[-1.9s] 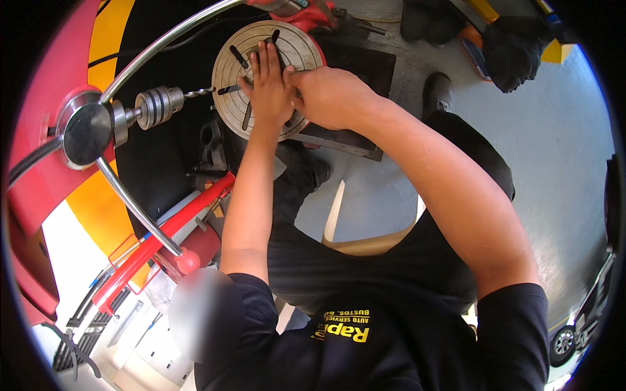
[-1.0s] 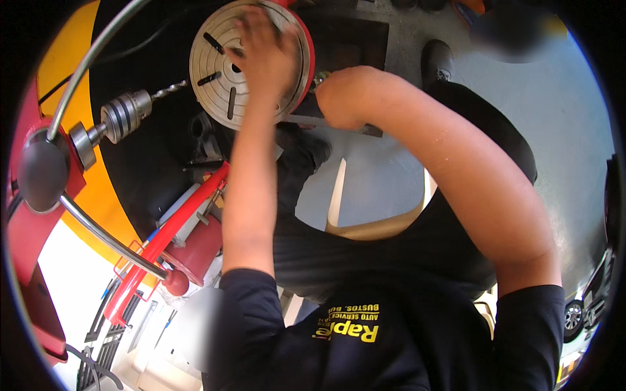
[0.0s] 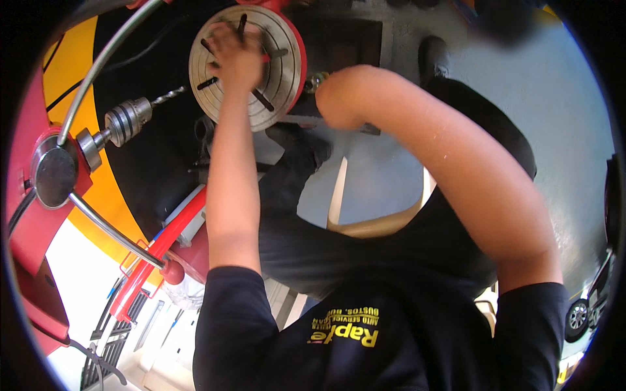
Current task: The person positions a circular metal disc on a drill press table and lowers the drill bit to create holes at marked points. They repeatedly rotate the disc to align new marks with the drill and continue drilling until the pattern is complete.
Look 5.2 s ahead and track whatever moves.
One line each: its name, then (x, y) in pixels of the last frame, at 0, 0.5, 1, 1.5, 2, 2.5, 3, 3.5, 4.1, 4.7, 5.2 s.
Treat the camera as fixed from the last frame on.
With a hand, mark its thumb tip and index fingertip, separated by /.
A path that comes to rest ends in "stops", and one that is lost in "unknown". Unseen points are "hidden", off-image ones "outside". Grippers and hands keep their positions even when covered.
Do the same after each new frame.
dark abrasive scouring pad: (238, 41) (283, 54) (226, 49) (231, 26) (228, 37) (234, 46) (223, 58) (236, 73) (248, 71) (226, 105) (257, 103)
left hand: (263, 37)/(227, 27) (301, 60)/(265, 31) (260, 45)/(221, 32) (252, 26)/(225, 14) (241, 38)/(215, 27) (254, 49)/(230, 29) (231, 59)/(210, 47) (240, 70)/(218, 58) (248, 69)/(224, 56) (236, 101)/(213, 93) (268, 109)/(242, 95)
right hand: (344, 117)/(346, 118) (347, 117)/(334, 112) (343, 123)/(331, 121) (342, 120)/(332, 118) (341, 119)/(335, 118) (340, 116)/(334, 114) (337, 129)/(327, 122) (344, 116)/(340, 116) (346, 116)/(348, 115) (347, 127)/(345, 125) (336, 120)/(333, 116)

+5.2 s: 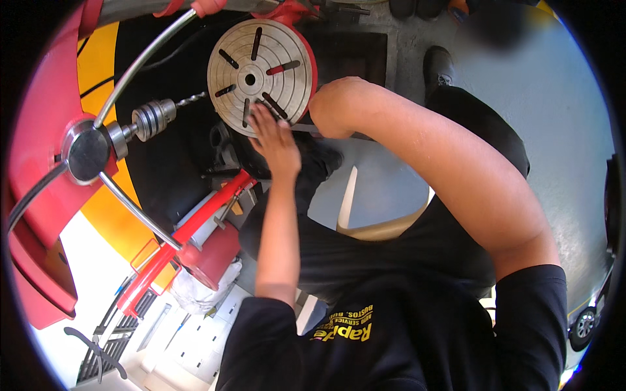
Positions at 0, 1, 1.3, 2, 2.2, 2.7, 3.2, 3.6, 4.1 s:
dark abrasive scouring pad: (268, 114) (280, 102) (290, 108) (299, 100) (269, 80) (285, 79) (260, 64) (241, 55) (228, 98)
left hand: (278, 120)/(254, 106) (293, 111)/(267, 95) (309, 114)/(280, 97) (337, 106)/(291, 86) (296, 76)/(257, 66) (305, 75)/(266, 60) unknown
right hand: (341, 128)/(339, 125) (349, 128)/(348, 127) (351, 134)/(350, 132) (357, 149)/(348, 147) (357, 153)/(352, 153) (359, 146)/(350, 144) (361, 147)/(353, 147) (363, 147)/(358, 147) (370, 146)/(360, 145)

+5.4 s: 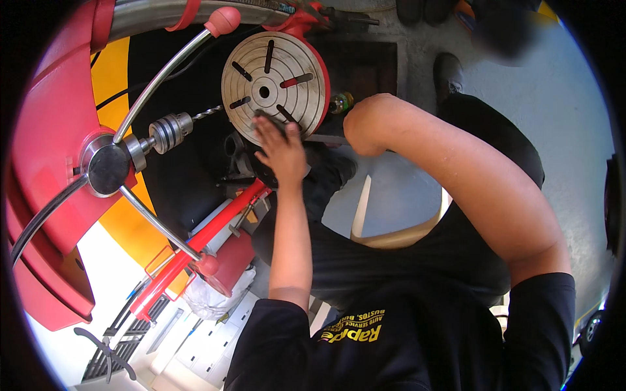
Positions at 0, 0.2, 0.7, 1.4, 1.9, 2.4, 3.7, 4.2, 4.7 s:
dark abrasive scouring pad: (271, 124) (279, 86) (293, 94) (275, 133) (247, 135) (273, 137) (291, 129) (287, 132) (310, 105)
left hand: (291, 121)/(258, 115) (301, 90)/(263, 81) (316, 106)/(279, 89) (294, 133)/(267, 123) (255, 138)/(250, 136) (301, 137)/(270, 128) (316, 139)/(284, 126) (312, 133)/(279, 122) (341, 127)/(308, 107)
right hand: (374, 143)/(369, 142) (373, 148)/(361, 147) (367, 149)/(362, 148) (368, 145)/(379, 138) (367, 146)/(379, 138) (366, 149)/(374, 144) (361, 148)/(374, 141) (366, 151)/(377, 148) (376, 144)/(377, 143)

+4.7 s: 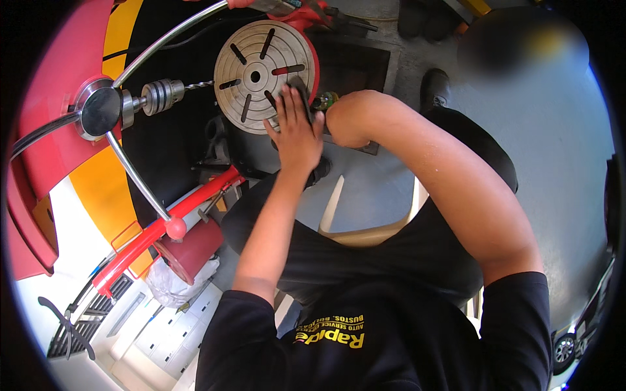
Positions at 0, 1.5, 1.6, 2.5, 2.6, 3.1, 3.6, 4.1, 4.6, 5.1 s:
dark abrasive scouring pad: (297, 95) (245, 95) (248, 100) (298, 31) (296, 28) (291, 39) (301, 70) (282, 49) (296, 61) (301, 50)
left hand: (323, 120)/(295, 96) (227, 85)/(253, 71) (232, 91)/(259, 76) (237, 108)/(237, 94) (236, 106)/(236, 92) (234, 115)/(233, 98) (231, 115)/(227, 97) (243, 109)/(241, 92) (240, 105)/(237, 92) (249, 132)/(252, 127)
right hand: (354, 138)/(356, 138) (252, 95)/(266, 99) (256, 97)/(270, 99) (296, 38)/(285, 13) (297, 36)/(285, 12) (298, 55)/(290, 33) (302, 88)/(298, 54) (278, 70)/(277, 32) (297, 82)/(291, 46) (308, 54)/(291, 37)

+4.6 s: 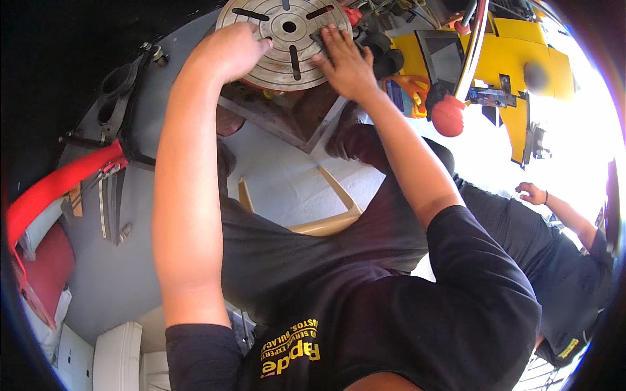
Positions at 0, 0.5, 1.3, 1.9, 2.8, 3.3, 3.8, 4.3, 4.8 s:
dark abrasive scouring pad: (325, 41) (326, 36) (333, 40) (324, 18) (309, 14) (299, 15) (287, 16) (260, 25) (260, 19)
left hand: (268, 42)/(252, 30) (251, 78)/(239, 77) (218, 28)/(213, 30) outside outside outside (264, 1)/(260, 12) (267, 15)/(271, 15) (267, 8)/(270, 4)
right hand: (313, 58)/(325, 28) (332, 42)/(326, 21) (331, 50)/(331, 32) (322, 18)/(326, 5) (272, 28)/(305, 7) (306, 42)/(314, 41) (280, 25)/(286, 11) (248, 42)/(270, 15) (242, 39)/(271, 10)

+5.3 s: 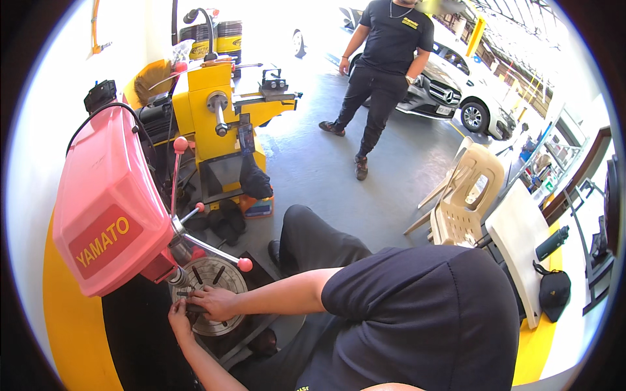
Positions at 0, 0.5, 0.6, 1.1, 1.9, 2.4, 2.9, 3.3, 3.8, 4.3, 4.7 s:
dark abrasive scouring pad: (197, 306) (202, 314) (202, 313) (204, 306) (219, 270) (233, 288) (239, 280) (241, 278) (239, 276) (239, 290) (244, 293)
left hand: (182, 299)/(183, 297) (192, 308)/(190, 303) (201, 303)/(199, 298) (202, 307)/(201, 302) (194, 323)/(188, 323) (191, 318)/(189, 318) (197, 319)/(190, 320) (213, 324)/(207, 322) (220, 317)/(213, 315) stops
right hand: (208, 317)/(189, 300) (210, 322)/(193, 303) (218, 315)/(202, 297) (220, 314)/(198, 299) (224, 273)/(208, 272) (240, 293)/(227, 289) (249, 287)/(234, 284) (252, 294)/(236, 289) (249, 287)/(234, 280) (251, 298)/(237, 293) (254, 299)/(240, 295)

